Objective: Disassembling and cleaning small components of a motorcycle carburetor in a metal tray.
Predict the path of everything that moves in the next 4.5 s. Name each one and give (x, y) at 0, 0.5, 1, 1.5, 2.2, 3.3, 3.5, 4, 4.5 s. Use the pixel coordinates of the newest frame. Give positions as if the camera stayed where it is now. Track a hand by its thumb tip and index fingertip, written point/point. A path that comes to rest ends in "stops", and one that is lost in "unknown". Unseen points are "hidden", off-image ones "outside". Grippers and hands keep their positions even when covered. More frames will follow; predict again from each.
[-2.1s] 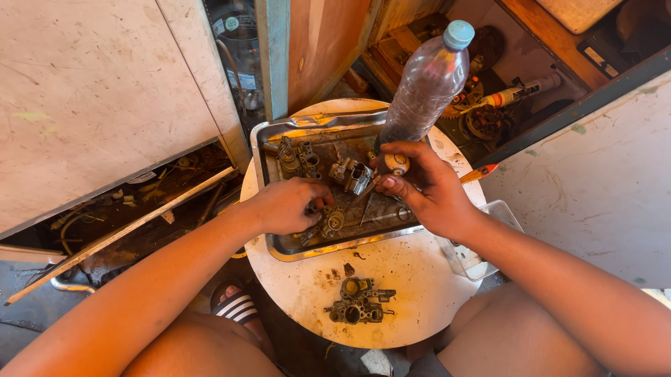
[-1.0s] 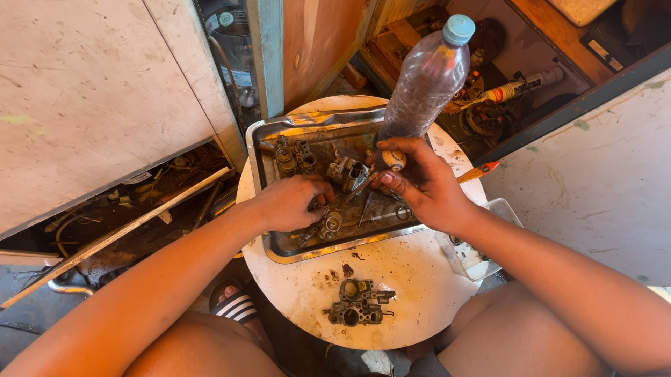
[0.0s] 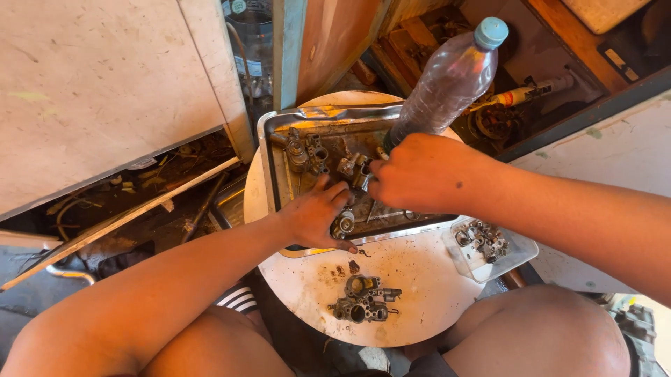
worn screwdriver handle: hidden hidden hidden hidden hidden hidden hidden (402, 160) (377, 170)
grimy carburetor body with round cap: (343, 216) (345, 218) (344, 217) (337, 209) (338, 210) (336, 204) (333, 209) stops
left hand: (355, 254)/(346, 202) (356, 252)/(348, 202) (357, 248)/(347, 203) (344, 230)/(344, 198) (334, 235)/(349, 200) (343, 229)/(334, 187) (340, 230)/(342, 190) (336, 235)/(335, 183) (336, 234)/(337, 190)
right hand: (401, 185)/(402, 188) (374, 186)/(388, 179) (385, 170)/(402, 181) (373, 181)/(394, 180) (368, 189)/(388, 181) (393, 132)/(395, 168) (375, 146)/(388, 183) (383, 136)/(385, 145) (364, 146)/(367, 191)

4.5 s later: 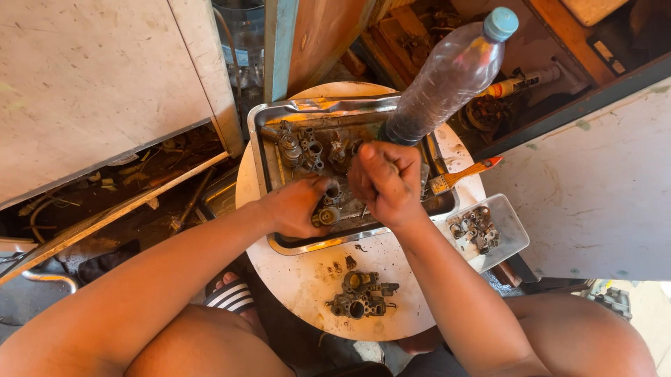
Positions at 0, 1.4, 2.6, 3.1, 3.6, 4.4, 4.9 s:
worn screwdriver handle: (380, 171) (439, 120) (462, 202) (455, 210) (449, 217) (471, 156) (431, 164)
metal screwdriver shaft: hidden (381, 157) (413, 195) (415, 207) (408, 210) (403, 180) (386, 172)
grimy carburetor body with round cap: (327, 208) hidden hidden hidden hidden (352, 199) (338, 203)
left hand: (332, 233)/(332, 187) (380, 178)/(386, 173) (393, 202)/(391, 190) (419, 217)/(415, 198) (385, 214)/(400, 201) (371, 198)/(369, 195) (377, 171)/(354, 194)
right hand: (366, 146)/(369, 192) (449, 116)/(426, 92) (451, 218)/(446, 185) (446, 228)/(439, 193) (448, 235)/(434, 202) (462, 168)/(465, 147) (416, 170)/(424, 150)

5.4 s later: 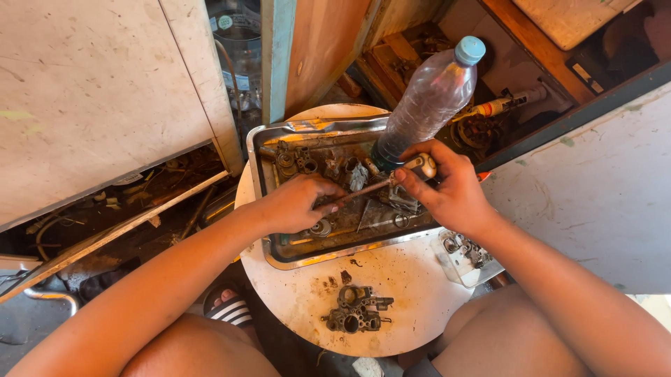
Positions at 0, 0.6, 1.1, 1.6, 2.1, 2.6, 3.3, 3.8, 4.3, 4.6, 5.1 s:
worn screwdriver handle: (416, 169) (392, 179) hidden hidden hidden hidden hidden (338, 149) (342, 153) (345, 155) (350, 159)
metal screwdriver shaft: (362, 192) (358, 205) (356, 211) (354, 215) (353, 220) (348, 215) (341, 209) (327, 196) stops
grimy carburetor body with round cap: (320, 222) (325, 223) (325, 223) (326, 223) (326, 227) (320, 219) (318, 216) (311, 215) stops
left hand: (335, 209)/(343, 202) (341, 219)/(341, 214) (333, 258)/(346, 202) (330, 249)/(328, 208) (333, 247)/(325, 218) (326, 238)/(316, 204) (321, 240)/(320, 209) (320, 240)/(320, 191) (319, 238)/(315, 195) (315, 236)/(312, 196) (315, 233)/(316, 191)
right hand: (398, 176)/(402, 162) (375, 187)/(376, 167) (369, 216)/(364, 202) (382, 189)/(391, 201) (379, 220)/(403, 216) (375, 206)/(385, 208) (352, 185)/(367, 182) (313, 156)/(316, 146) (342, 140)/(346, 186) (316, 170)/(345, 206) (331, 143)/(331, 149)

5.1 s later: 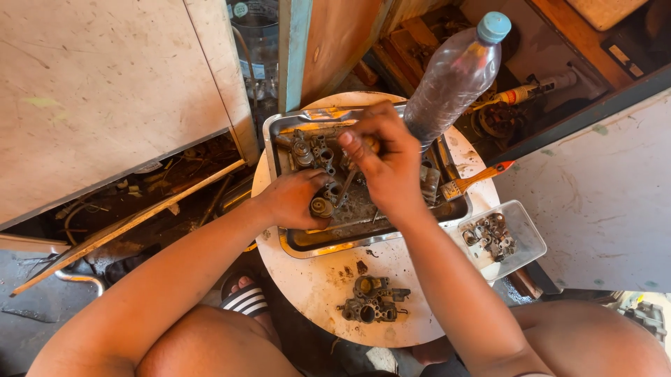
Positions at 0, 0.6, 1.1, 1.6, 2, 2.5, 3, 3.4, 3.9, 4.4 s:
worn screwdriver handle: (367, 147) (364, 149) (362, 150) hidden hidden hidden (395, 138) (438, 122) (421, 223) (452, 218)
metal screwdriver shaft: (346, 185) (344, 187) (342, 189) (348, 190) (347, 191) (353, 184) (358, 178) (368, 157) (384, 212) (332, 175)
grimy carburetor body with round cap: (324, 201) (327, 201) (324, 202) (324, 202) (324, 200) (325, 201) (321, 201) (325, 198) (330, 194) (338, 189)
left hand: (330, 224)/(331, 182) (332, 226)/(332, 182) (326, 225)/(332, 183) (328, 225)/(331, 183) (329, 224)/(330, 182) (328, 225)/(331, 184) (332, 224)/(336, 179) (356, 173)/(358, 158) (360, 218)/(357, 207) (330, 188)/(310, 193)
right hand: (347, 131)/(348, 137) (355, 134)/(371, 186) (347, 147)/(352, 136) (386, 112)/(373, 162) (367, 139)/(379, 171) (352, 139)/(360, 182) (365, 138)/(388, 117) (449, 125)/(451, 97) (402, 235)/(419, 225) (433, 233)/(424, 207)

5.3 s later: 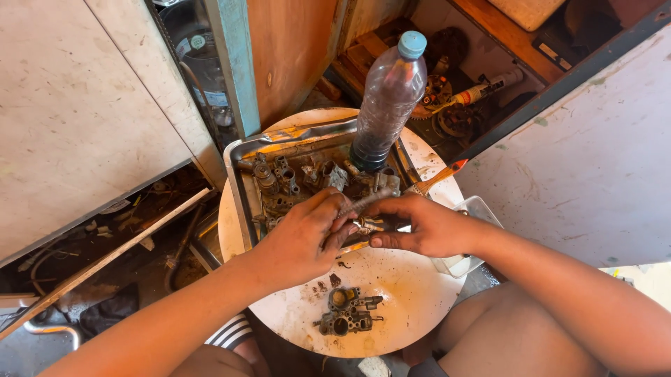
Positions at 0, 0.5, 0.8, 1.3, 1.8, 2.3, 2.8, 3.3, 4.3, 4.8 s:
worn screwdriver handle: (384, 223) (381, 220) (374, 223) (372, 222) (358, 229) (340, 227) (322, 226) (323, 226) (310, 220) (318, 226)
metal screwdriver shaft: (365, 202) (341, 183) (363, 242) (344, 197) (342, 201) (316, 188) (402, 163) (376, 211) (370, 189) (365, 185)
left hand: (345, 224)/(340, 234) (357, 245)/(335, 233) (363, 237)/(348, 235) (351, 228)/(341, 226) (350, 215)/(339, 228) (330, 211)/(328, 221) (348, 246)/(344, 219) (351, 238)/(345, 224) (335, 221)/(339, 209) (346, 230)/(347, 210)
right hand: (371, 241)/(357, 225) (371, 237)/(358, 215) (370, 239)/(361, 198) (366, 230)/(361, 212) (364, 240)/(372, 243) (367, 219)/(360, 218) (411, 151)/(384, 163) (365, 216)/(367, 215) (367, 198)/(374, 203) (360, 214)/(356, 204)

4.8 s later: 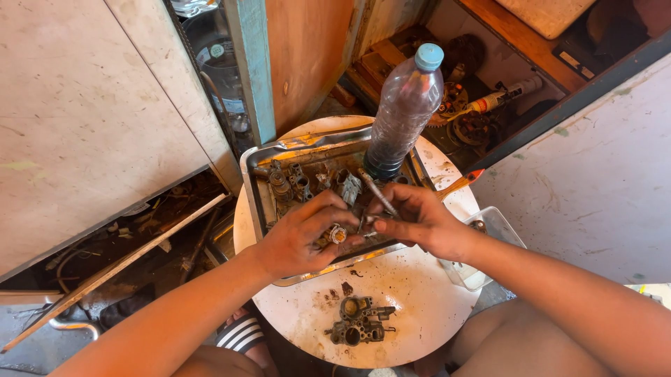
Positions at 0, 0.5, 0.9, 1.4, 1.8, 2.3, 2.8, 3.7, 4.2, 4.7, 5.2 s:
worn screwdriver handle: (332, 236) (341, 237) (331, 226) (334, 238) (336, 243) (337, 234) (342, 247) (331, 238) (323, 242) (329, 222) (323, 225)
metal screwdriver shaft: (380, 196) (384, 197) (386, 209) (382, 228) (393, 232) (397, 215) (415, 205) (376, 230) (360, 241) (372, 181) (379, 202)
left hand: (360, 240)/(361, 221) (356, 242)/(361, 223) (356, 225)/(356, 213) (358, 245)/(355, 230) (357, 253)/(348, 236) (358, 242)/(352, 229) (367, 256)/(365, 242) (349, 244)/(343, 232) (331, 248)/(328, 227) (356, 228)/(355, 223) (347, 225)/(349, 221)
right hand: (374, 224)/(370, 214) (376, 222)/(377, 211) (385, 208)/(372, 204) (395, 226)/(386, 224) (388, 236)/(381, 239) (396, 217)/(395, 210) (418, 206)/(407, 203) (395, 228)/(390, 228) (372, 241)/(371, 249) (397, 207)/(385, 176) (414, 181)/(411, 167)

